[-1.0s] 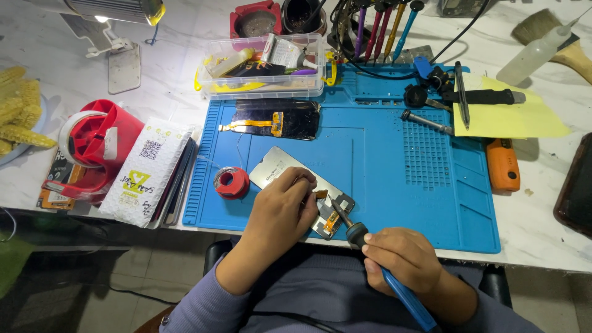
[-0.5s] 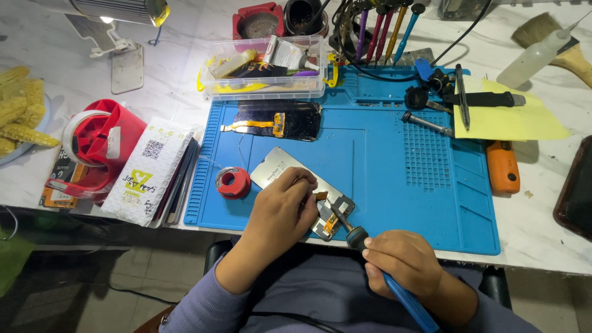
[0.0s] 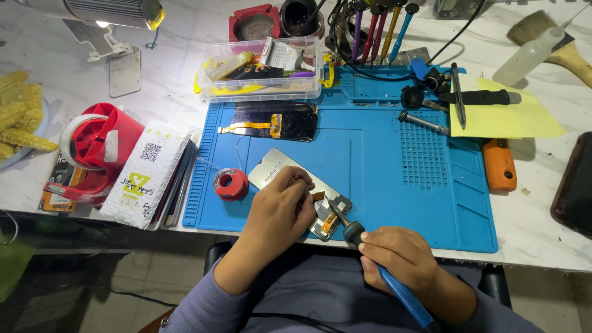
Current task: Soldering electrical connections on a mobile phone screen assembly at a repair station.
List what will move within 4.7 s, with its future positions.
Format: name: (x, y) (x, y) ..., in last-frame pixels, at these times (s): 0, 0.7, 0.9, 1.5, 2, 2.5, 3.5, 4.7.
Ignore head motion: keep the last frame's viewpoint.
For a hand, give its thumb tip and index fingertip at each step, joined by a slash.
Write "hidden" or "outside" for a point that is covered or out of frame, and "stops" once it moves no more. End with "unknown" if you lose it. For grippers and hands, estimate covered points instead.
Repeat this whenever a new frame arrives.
blue-handled soldering iron: (372, 256) (371, 263) (371, 260) (371, 263) (371, 258) (382, 250) (330, 244) (305, 250)
silver-backed phone screen assembly: (300, 193) (299, 194) (299, 193) (300, 194) (300, 193) (297, 195) (289, 206) (289, 206)
left hand: (308, 194)/(305, 202) (307, 195)/(304, 201) (306, 195)/(304, 201) (308, 196)/(304, 201) (308, 196)/(304, 202) (317, 205)/(312, 200) outside (346, 326)/(340, 325)
right hand: (363, 253)/(361, 248) (366, 271)/(362, 260) (366, 267)/(363, 256) (368, 272)/(364, 261) (365, 261)/(361, 254) (371, 257)/(376, 245) (335, 246)/(334, 230) (563, 168)/outside

